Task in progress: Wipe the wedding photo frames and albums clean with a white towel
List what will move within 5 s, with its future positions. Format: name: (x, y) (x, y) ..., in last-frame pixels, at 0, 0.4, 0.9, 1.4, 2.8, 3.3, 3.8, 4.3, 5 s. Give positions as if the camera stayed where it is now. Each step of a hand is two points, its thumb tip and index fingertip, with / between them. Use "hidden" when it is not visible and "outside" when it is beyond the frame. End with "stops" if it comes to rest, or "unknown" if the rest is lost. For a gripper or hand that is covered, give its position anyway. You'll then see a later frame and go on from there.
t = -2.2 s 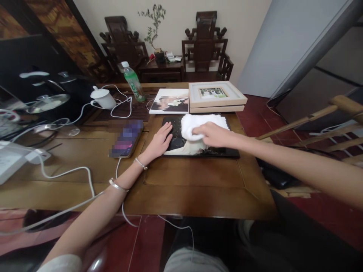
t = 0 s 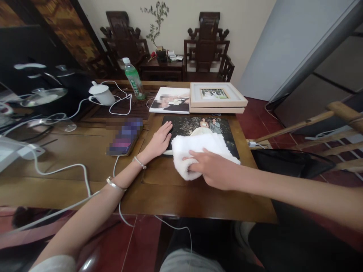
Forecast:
white towel: (200, 153) (193, 122) (193, 154) (182, 116) (228, 155) (221, 121) (226, 153) (215, 125) (229, 154)
left hand: (171, 134)/(175, 125) (169, 128)/(172, 120) (165, 125)/(170, 119) (175, 136)/(176, 127) stops
right hand: (206, 169)/(188, 171) (190, 136)/(178, 135) (199, 170)/(183, 175) (185, 120)/(177, 122) (239, 173)/(223, 179) (233, 131)/(229, 131) (236, 172)/(222, 178) (229, 134)/(223, 137) (238, 173)/(220, 175)

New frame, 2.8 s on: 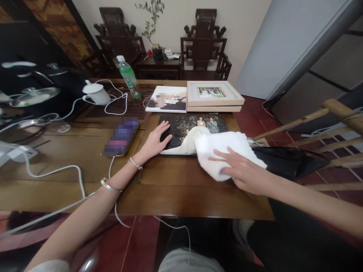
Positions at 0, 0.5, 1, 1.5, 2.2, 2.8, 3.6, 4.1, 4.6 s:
white towel: (226, 153) (219, 120) (223, 152) (212, 123) (226, 153) (204, 116) (216, 142) (211, 116) (224, 158)
right hand: (237, 172)/(220, 177) (230, 129)/(226, 129) (233, 170)/(219, 176) (226, 133)/(220, 135) (235, 171)/(218, 173) (214, 126)/(204, 128) (230, 159)/(210, 161) (223, 127)/(213, 129) (240, 182)/(216, 185)

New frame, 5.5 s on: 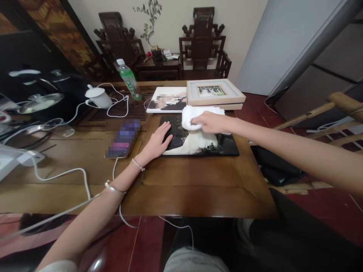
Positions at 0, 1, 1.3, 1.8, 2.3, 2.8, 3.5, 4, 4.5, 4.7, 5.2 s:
white towel: (201, 118) (193, 114) (196, 125) (195, 143) (188, 114) (199, 151) (185, 128) (200, 132) (168, 115) (170, 115) (219, 116)
left hand: (172, 135)/(173, 125) (169, 134)/(172, 124) (169, 134)/(172, 124) (169, 134)/(172, 125) (169, 134)/(173, 124) (169, 134)/(173, 125) (159, 124)/(164, 115) (173, 133)/(173, 123) (172, 135)/(174, 127) stops
right hand: (206, 127)/(194, 130) (196, 125)/(184, 125) (198, 141)/(181, 139) (200, 160)/(182, 161) (188, 123)/(179, 125) (204, 168)/(188, 171) (185, 143)/(172, 146) (204, 144)/(190, 147) (167, 117)/(161, 120) (174, 117)/(166, 120) (228, 125)/(217, 126)

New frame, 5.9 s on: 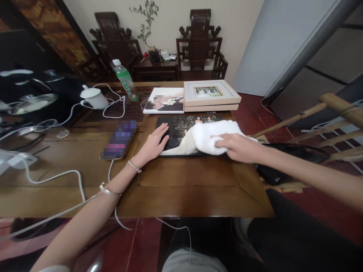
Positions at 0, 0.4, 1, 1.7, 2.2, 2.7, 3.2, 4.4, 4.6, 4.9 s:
white towel: (217, 136) (210, 115) (224, 152) (203, 117) (208, 132) (204, 145) (190, 114) (192, 115) (195, 126) (198, 157)
right hand: (231, 148)/(220, 153) (222, 121)/(215, 123) (241, 169)/(227, 176) (214, 123)/(206, 126) (218, 146)/(207, 151) (214, 159)/(201, 163) (197, 117)/(188, 121) (194, 122)/(184, 124) (196, 138)/(183, 139) (204, 174)/(188, 178)

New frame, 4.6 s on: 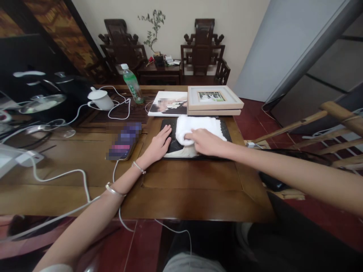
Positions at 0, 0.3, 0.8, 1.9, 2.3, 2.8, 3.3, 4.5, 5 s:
white towel: (198, 130) (201, 160) (190, 122) (199, 135) (187, 127) (191, 150) (196, 120) (228, 147) (218, 137)
left hand: (171, 138)/(174, 129) (171, 138)/(174, 130) (171, 138)/(174, 129) (171, 138)/(174, 129) (167, 131)/(170, 122) (166, 130)/(170, 123) (173, 138)/(174, 130) unknown
right hand: (199, 141)/(186, 142) (206, 177)/(190, 181) (191, 128)/(184, 132) (205, 146)/(192, 148) (186, 142)/(171, 140) (205, 163)/(192, 175) (199, 129)/(190, 131) (237, 165)/(220, 166) (232, 149)/(223, 153)

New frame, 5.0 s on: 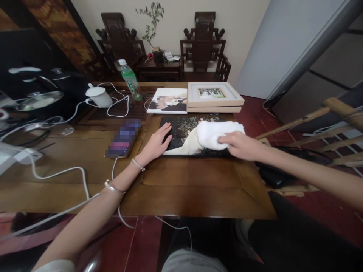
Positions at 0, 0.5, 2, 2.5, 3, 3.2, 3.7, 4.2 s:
white towel: (219, 134) (215, 117) (211, 124) (216, 157) (200, 117) (197, 115) (210, 156) (196, 128)
right hand: (233, 146)/(224, 151) (225, 125)/(215, 128) (221, 136)/(213, 140) (226, 174)/(210, 179) (206, 124)/(198, 128) (204, 120)/(193, 123) (216, 174)/(199, 177) (202, 137)/(194, 141)

